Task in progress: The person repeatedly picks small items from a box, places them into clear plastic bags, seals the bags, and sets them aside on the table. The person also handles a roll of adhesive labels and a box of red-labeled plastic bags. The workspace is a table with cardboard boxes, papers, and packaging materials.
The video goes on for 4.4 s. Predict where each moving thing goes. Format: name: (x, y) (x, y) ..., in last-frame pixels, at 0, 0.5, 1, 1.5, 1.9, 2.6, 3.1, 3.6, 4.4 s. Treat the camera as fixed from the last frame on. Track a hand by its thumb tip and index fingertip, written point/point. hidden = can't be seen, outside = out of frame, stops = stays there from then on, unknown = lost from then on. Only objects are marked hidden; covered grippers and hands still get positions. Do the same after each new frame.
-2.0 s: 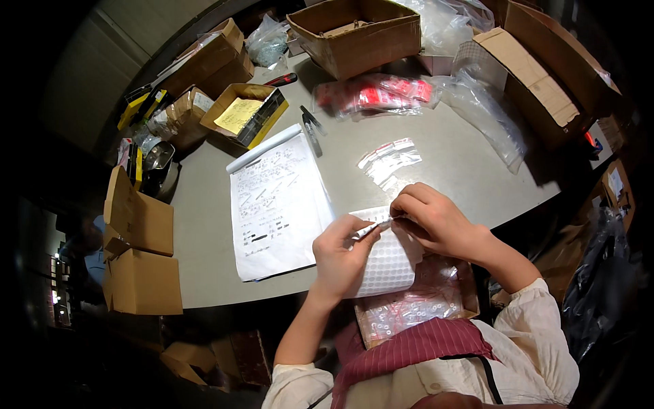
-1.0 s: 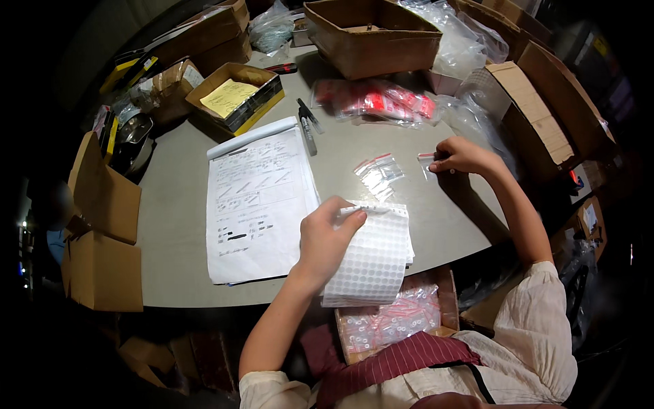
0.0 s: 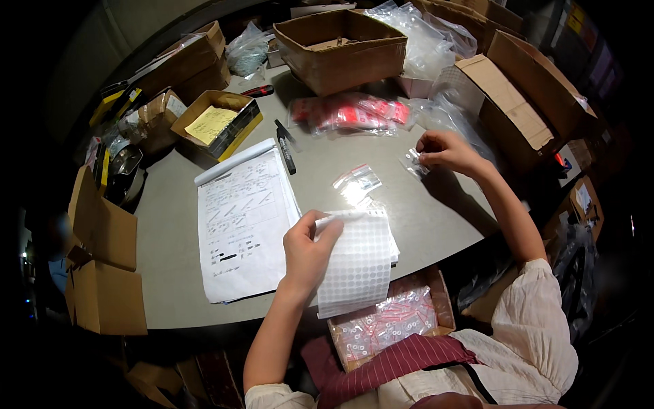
small zip bag of washers: (367, 177) (367, 177) (367, 177) (367, 177) (367, 177) (376, 174) (406, 167) stops
small zip bag of washers: (357, 182) (357, 182) (357, 182) (357, 182) (357, 182) (357, 182) (357, 182) (357, 182) (390, 175)
right hand: (417, 157)/(421, 155) (420, 159)/(425, 149) (384, 220)/(377, 210) (385, 222)/(377, 210) (381, 201)/(378, 191) (382, 176)/(378, 162) (412, 171)/(396, 157) (375, 218)/(373, 205) (399, 169)/(400, 163)

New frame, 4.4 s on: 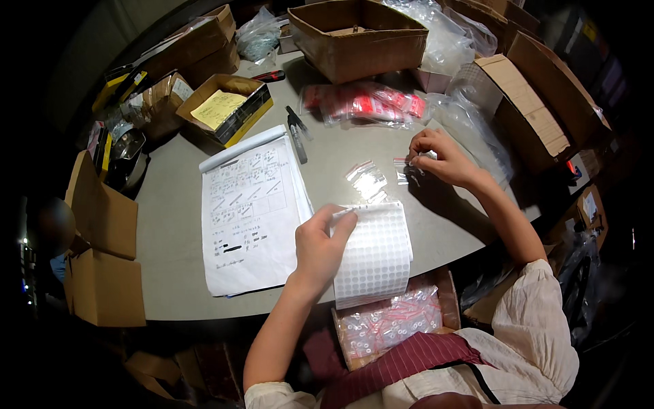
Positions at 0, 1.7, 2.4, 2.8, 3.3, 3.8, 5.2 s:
small zip bag of washers: (369, 174) (392, 161) (393, 162) (393, 162) (393, 162) hidden hidden
small zip bag of washers: (359, 179) (359, 179) (359, 179) (359, 179) (359, 179) (368, 160) hidden
left hand: (351, 219)/(348, 218) (354, 215)/(352, 212) (357, 221)/(357, 213) (356, 220)/(355, 213) (354, 218)/(352, 214) (364, 225)/(359, 219) (359, 229)/(348, 204)
right hand: (414, 164)/(415, 157) (390, 160)/(393, 145) (379, 218)/(372, 205) (380, 218)/(372, 207) (379, 213)/(372, 203) (373, 163)/(381, 148) (400, 200)/(392, 178)

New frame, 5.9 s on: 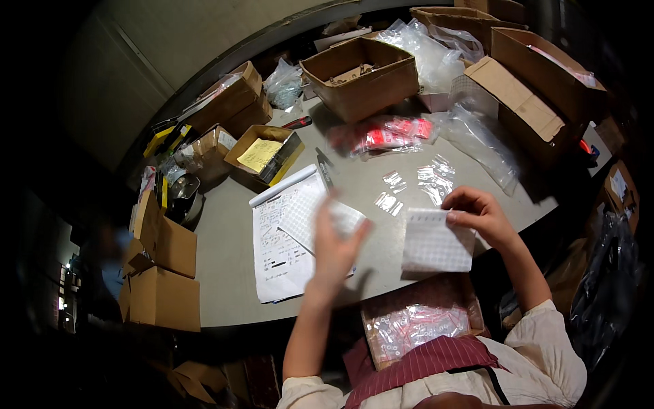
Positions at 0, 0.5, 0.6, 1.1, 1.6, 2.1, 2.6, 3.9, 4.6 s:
folded sheet of round stickers: (438, 241) (424, 270) (425, 272) (419, 262) (407, 264) (413, 264) (413, 264) (420, 274) (414, 273)
small zip bag of washers: (394, 182) (394, 182) (394, 182) (394, 182) (394, 182) (397, 180) (389, 199) (437, 227) (435, 226)
left hand: (361, 225)/(335, 191) (409, 253)/(403, 254) (405, 257)/(400, 258) (396, 250)/(399, 242) (386, 247)/(388, 241) (393, 251)/(392, 246) (395, 247)/(392, 244) (399, 257)/(402, 251) (392, 253)/(394, 249)
right hand: (450, 218)/(445, 207) (443, 256)/(438, 235) (447, 254)/(442, 243) (441, 235)/(438, 224) (443, 252)/(434, 242) (406, 180)/(407, 172) (394, 201)/(395, 192) (447, 223)/(439, 207) (437, 258)/(430, 250)

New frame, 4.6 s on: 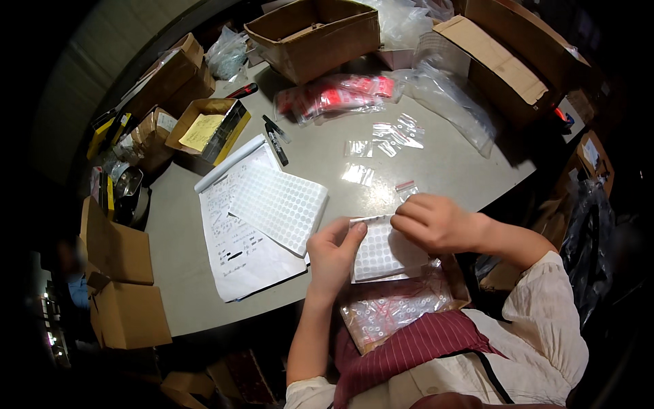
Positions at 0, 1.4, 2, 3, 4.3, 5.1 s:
left hand: (362, 228)/(363, 223) (359, 221)/(362, 215) (362, 221)/(361, 215) (356, 216)/(353, 217) (348, 218)/(347, 223) (349, 217)/(347, 221)
right hand: (413, 229)/(405, 221) (375, 136)/(375, 123) (373, 154)/(369, 144) (375, 165)/(378, 150) (418, 141)/(423, 136) (404, 126)/(402, 117)

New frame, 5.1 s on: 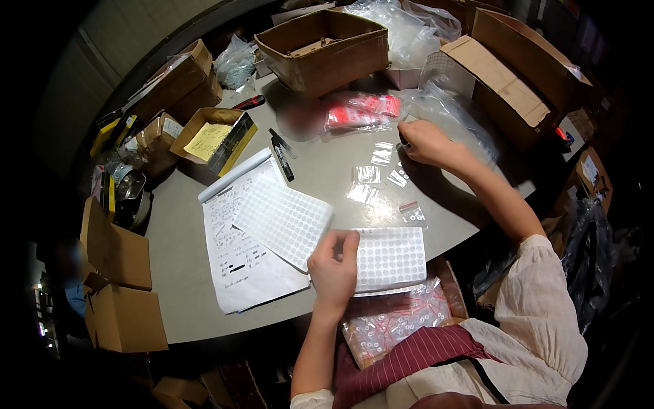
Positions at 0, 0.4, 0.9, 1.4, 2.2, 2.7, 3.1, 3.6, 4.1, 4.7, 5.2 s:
folded sheet of round stickers: (388, 259) (388, 261) (277, 268) (229, 248) (234, 239) (247, 244) stops
cardboard box of red-printed bag packs: (532, 57) (532, 57) (532, 57) (532, 57) (536, 81) (475, 192) (467, 192) stops
clear pack of red-striped zip bags: hidden hidden hidden hidden (519, 63) (519, 63) (430, 200) (451, 204) (449, 292) (426, 297) (387, 300)
left hand: (353, 234)/(352, 238) (348, 242)/(349, 241) (227, 264)/(238, 245) (202, 263)/(202, 252) (219, 260)/(203, 247) (240, 269)/(238, 254) (408, 271)/(433, 230) (440, 275)/(428, 230) (428, 293)/(431, 270) (422, 306)/(413, 304) (376, 297)/(374, 301)
right hand: (410, 145)/(408, 136) (414, 142)/(414, 132) (377, 249)/(349, 211) (427, 259)/(404, 232) (555, 143)/(559, 140) (496, 280)/(512, 276) (446, 224)/(447, 201) (487, 216)/(497, 215) (467, 287)/(462, 266) (427, 314)/(433, 305) (392, 282)/(400, 285)

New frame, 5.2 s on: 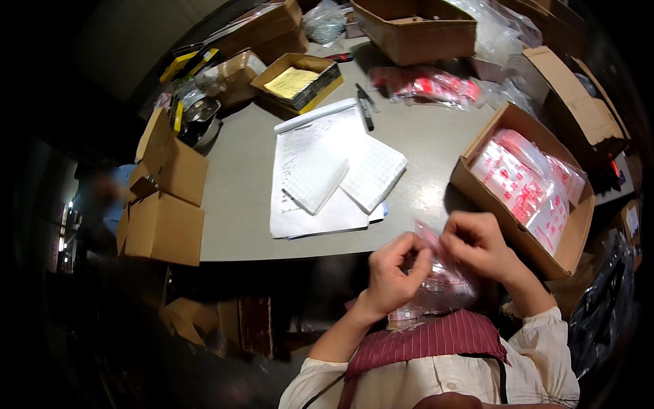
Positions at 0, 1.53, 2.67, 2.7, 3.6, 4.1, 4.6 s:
clear pack of red-striped zip bags: (437, 256) (419, 207) (415, 199) (414, 199) (414, 202) (420, 198) (422, 196)
small empty red-striped zip bags: hidden hidden (395, 192) (395, 192) (375, 203) stops
left hand: (427, 252)/(424, 256) (412, 220)/(413, 215) (386, 204)/(386, 201) (385, 203)/(385, 199) (367, 212)/(369, 208) (371, 214)/(374, 212) (365, 213)/(370, 212)
right hand: (446, 240)/(451, 246) (438, 222)/(430, 205) (431, 202)/(428, 190) (431, 202)/(427, 190) (428, 230)/(418, 219) (438, 209)/(436, 202) (434, 198)/(433, 188)

